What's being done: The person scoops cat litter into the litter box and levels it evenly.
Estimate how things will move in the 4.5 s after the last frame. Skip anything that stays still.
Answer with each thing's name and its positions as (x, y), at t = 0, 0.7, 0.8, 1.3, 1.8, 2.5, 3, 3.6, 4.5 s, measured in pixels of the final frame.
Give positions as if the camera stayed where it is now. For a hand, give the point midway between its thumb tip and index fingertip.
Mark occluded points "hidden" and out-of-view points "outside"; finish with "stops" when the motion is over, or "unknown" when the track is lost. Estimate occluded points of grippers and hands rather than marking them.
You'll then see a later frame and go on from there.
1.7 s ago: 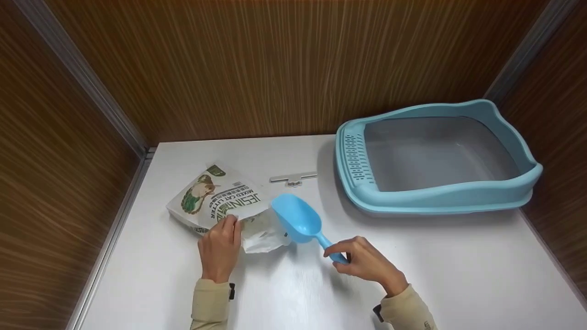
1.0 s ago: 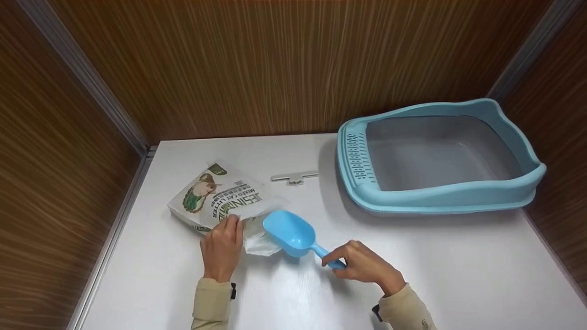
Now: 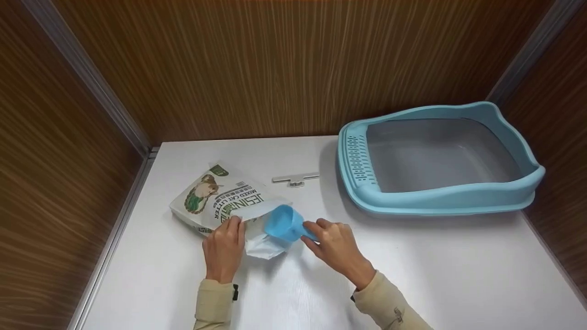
blue plastic scoop: (288, 225) (278, 223) (274, 221) (269, 220) (267, 221) (265, 219) (265, 219) (271, 221) (273, 220)
right hand: (309, 230) (298, 221) (296, 219) (290, 217) (285, 215) (279, 212) (279, 213) (295, 226) (298, 226)

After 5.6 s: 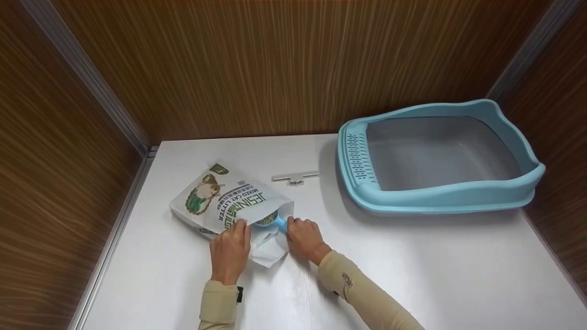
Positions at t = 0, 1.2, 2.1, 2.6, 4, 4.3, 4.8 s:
blue plastic scoop: (271, 221) (279, 219) (281, 218) (285, 219) (304, 214) (310, 212) (319, 199)
right hand: (295, 226) (310, 227) (310, 228) (318, 228) (346, 222) (351, 219) (360, 211)

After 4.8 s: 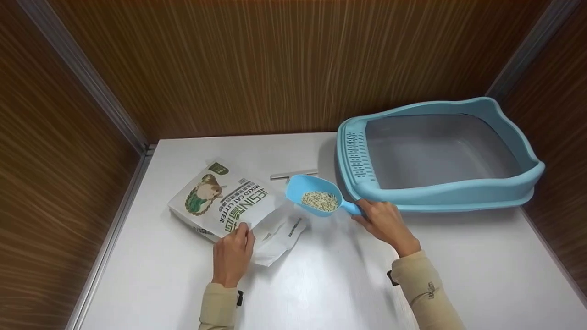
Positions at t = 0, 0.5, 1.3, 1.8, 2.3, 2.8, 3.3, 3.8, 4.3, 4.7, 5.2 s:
blue plastic scoop: (319, 198) (325, 189) (337, 178) (347, 172) (352, 169) (360, 164) (366, 162) (372, 161) (377, 155) (383, 154) (389, 154)
right hand: (360, 210) (367, 203) (377, 192) (386, 187) (392, 184) (400, 178) (406, 176) (412, 175) (417, 171) (422, 169) (427, 169)

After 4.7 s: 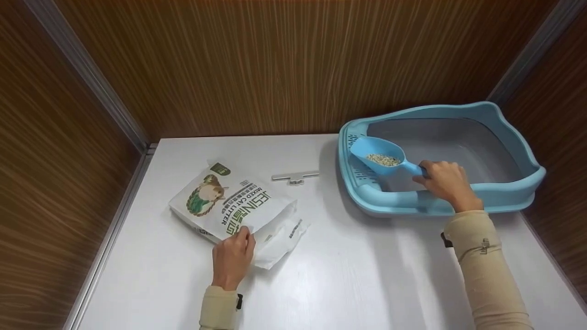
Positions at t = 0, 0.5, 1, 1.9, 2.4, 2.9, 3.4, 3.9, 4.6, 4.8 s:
blue plastic scoop: (384, 158) (391, 158) (398, 156) (412, 160) (421, 161) (425, 163) (428, 163) (431, 164) (435, 156) (435, 155)
right hand: (423, 173) (428, 173) (436, 171) (449, 171) (457, 172) (461, 170) (465, 169) (466, 169) (473, 163) (475, 162)

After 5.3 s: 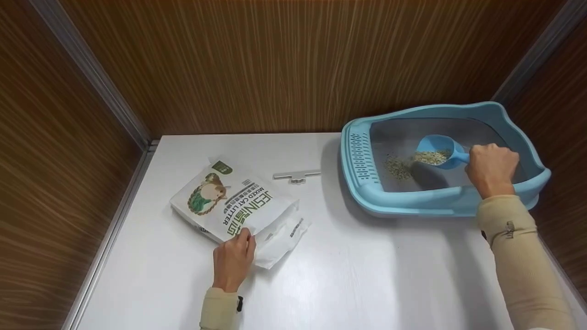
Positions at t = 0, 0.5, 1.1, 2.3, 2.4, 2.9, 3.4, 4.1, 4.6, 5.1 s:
blue plastic scoop: (441, 153) (445, 148) (446, 143) (443, 145) (440, 144) (428, 148) (418, 147) (411, 148) (402, 153) (392, 155)
right hand: (484, 161) (488, 159) (490, 155) (490, 158) (488, 159) (475, 165) (462, 165) (450, 167) (443, 172) (433, 175)

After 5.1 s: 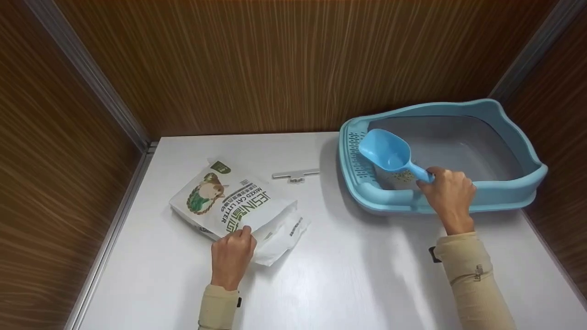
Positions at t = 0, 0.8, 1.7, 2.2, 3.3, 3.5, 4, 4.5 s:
blue plastic scoop: (390, 153) (375, 164) (363, 177) (354, 187) (327, 211) (325, 214) (314, 220) (310, 221)
right hand: (430, 172) (413, 181) (405, 189) (395, 198) (370, 212) (367, 213) (357, 219) (346, 218)

